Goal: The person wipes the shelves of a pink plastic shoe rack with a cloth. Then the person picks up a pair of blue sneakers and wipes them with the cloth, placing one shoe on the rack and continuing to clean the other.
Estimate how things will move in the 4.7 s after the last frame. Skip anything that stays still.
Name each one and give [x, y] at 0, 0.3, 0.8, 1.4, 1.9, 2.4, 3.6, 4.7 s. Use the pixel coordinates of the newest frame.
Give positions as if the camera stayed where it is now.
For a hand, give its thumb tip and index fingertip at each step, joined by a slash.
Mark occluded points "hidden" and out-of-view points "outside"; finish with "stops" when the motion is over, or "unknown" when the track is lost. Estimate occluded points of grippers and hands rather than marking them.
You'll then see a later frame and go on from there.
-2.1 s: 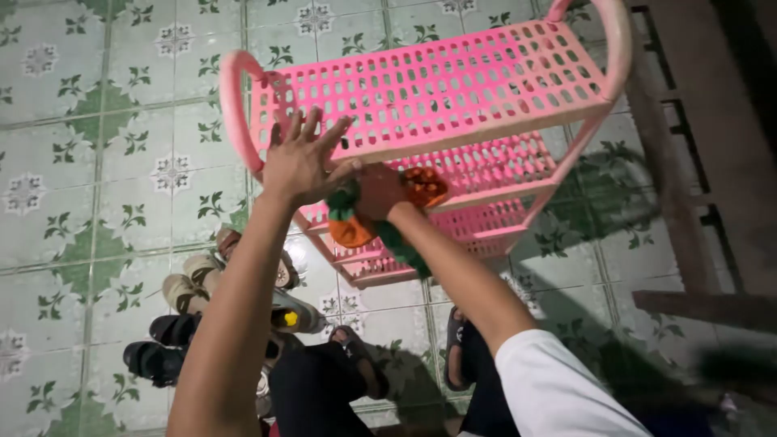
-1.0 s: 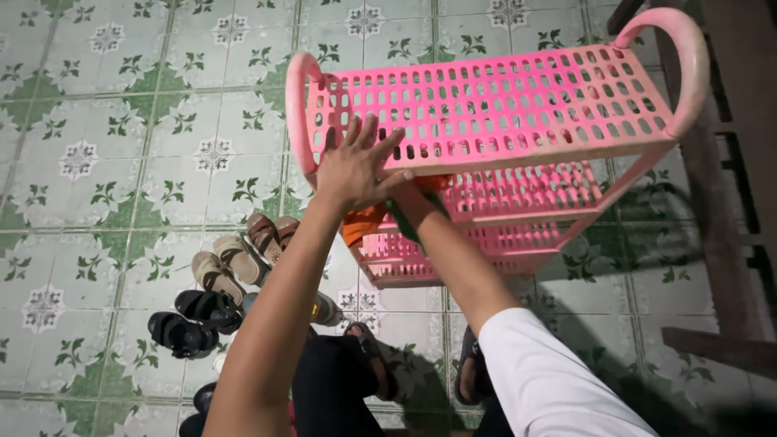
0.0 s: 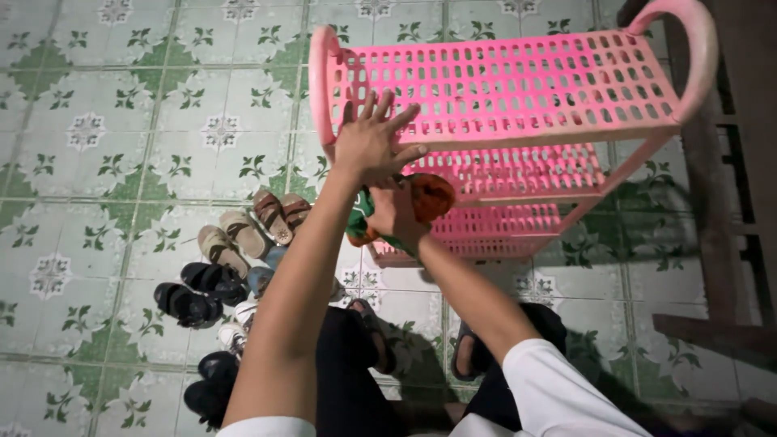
green and orange cloth: [398, 206] [381, 224] [371, 216] [519, 208] [424, 202] [525, 201] [540, 199] [450, 241]
right hand: [368, 217]/[365, 177] [364, 174]/[360, 167] [366, 220]/[363, 187] [525, 177]/[561, 141] [395, 205]/[399, 173] [474, 173]/[491, 147] [545, 172]/[570, 147] [432, 230]/[437, 207]

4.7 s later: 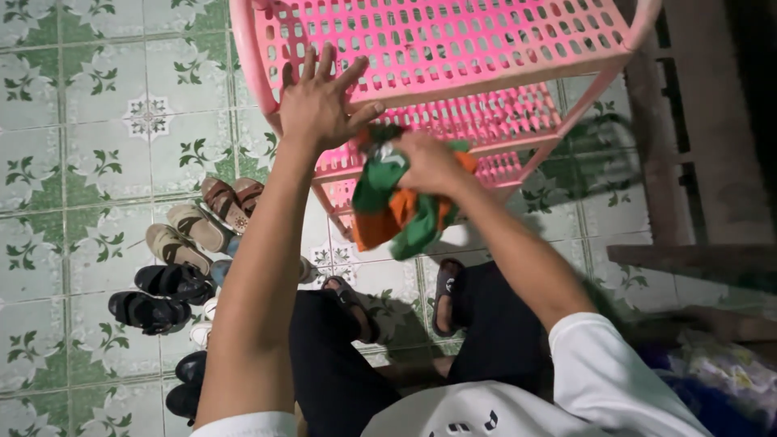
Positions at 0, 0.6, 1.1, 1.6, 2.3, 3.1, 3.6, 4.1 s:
green and orange cloth: [407, 194] [369, 184] [364, 184] [487, 140] [430, 149] [497, 137] [393, 161] [382, 164]
right hand: [387, 186]/[390, 161] [332, 194]/[319, 162] [338, 152]/[338, 135] [503, 85]/[511, 65] [404, 126]/[411, 103] [489, 110]/[511, 87] [377, 173]/[374, 142] [358, 168]/[349, 142]

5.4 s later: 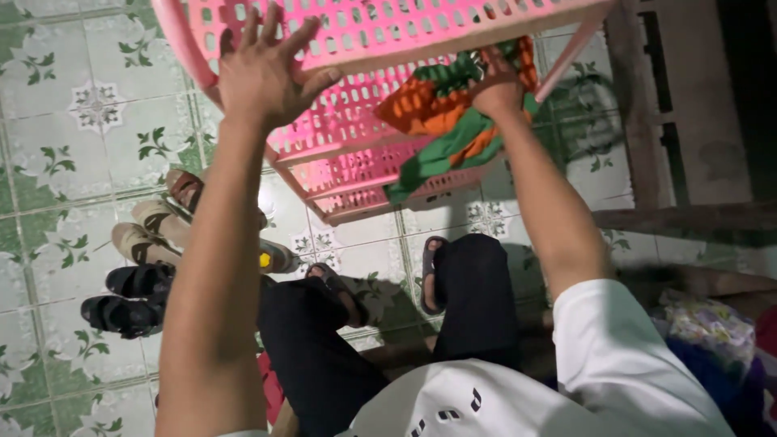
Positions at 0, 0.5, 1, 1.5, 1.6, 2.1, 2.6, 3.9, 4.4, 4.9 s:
green and orange cloth: [461, 112] [456, 108] [451, 92] [451, 88] [448, 91] [445, 157] [462, 147] [475, 148] [473, 145] [379, 160]
right hand: [466, 83]/[480, 50] [457, 117]/[451, 80] [462, 99]/[447, 60] [459, 103]/[448, 58] [456, 107]/[445, 57] [453, 166]/[446, 126] [444, 133]/[472, 98] [465, 133]/[482, 115] [443, 117]/[448, 96] [334, 171]/[327, 137]

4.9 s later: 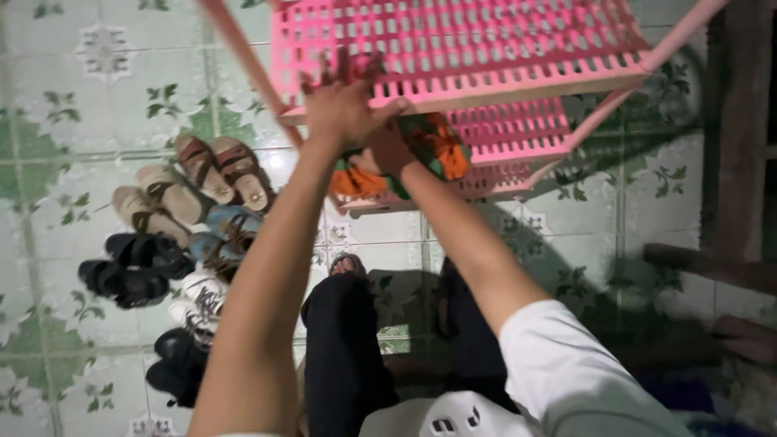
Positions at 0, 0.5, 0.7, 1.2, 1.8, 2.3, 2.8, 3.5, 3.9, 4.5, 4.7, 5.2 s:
green and orange cloth: [403, 155] [469, 166] [499, 162] [388, 172] [365, 166] [387, 164] [497, 161] [488, 162] [428, 163] [392, 179] [390, 178] [408, 172]
left hand: [407, 104]/[378, 59] [391, 125]/[367, 69] [393, 135]/[374, 72] [394, 123]/[376, 65] [392, 119]/[376, 71] [397, 112]/[384, 66] [397, 123]/[379, 68] stops
right hand: [354, 163]/[351, 125] [459, 187]/[452, 157] [474, 169]/[486, 142] [369, 191]/[363, 163] [314, 158]/[303, 133] [341, 160]/[331, 135] [483, 137]/[504, 104] [457, 135]/[487, 100] [390, 180]/[385, 149] [348, 201]/[356, 150] [353, 203]/[360, 155] [385, 206]/[377, 157]

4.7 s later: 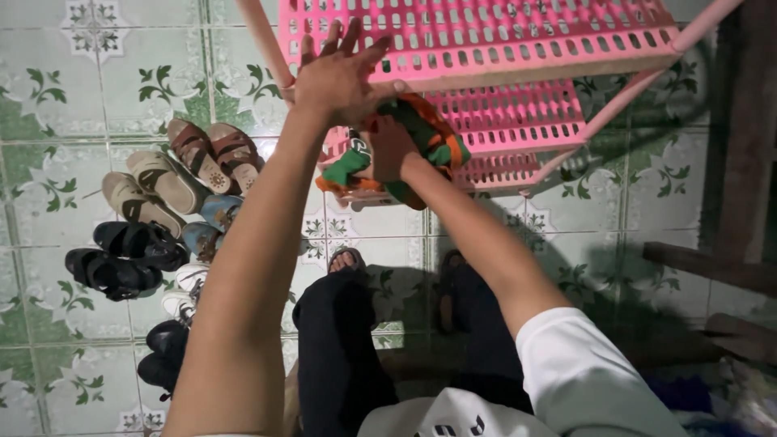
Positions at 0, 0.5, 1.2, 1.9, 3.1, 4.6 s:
green and orange cloth: [395, 152] [414, 145] [412, 149] [515, 148] [381, 168] [536, 154]
left hand: [409, 90]/[389, 35] [410, 89]/[391, 33] [409, 85]/[394, 33] [410, 83]/[388, 33] [424, 90]/[404, 36] [406, 83]/[379, 20]
right hand: [356, 177]/[364, 128] [390, 180]/[382, 129] [392, 175]/[378, 152] [506, 118]/[538, 83] [334, 167]/[333, 145] [551, 157]/[564, 127]

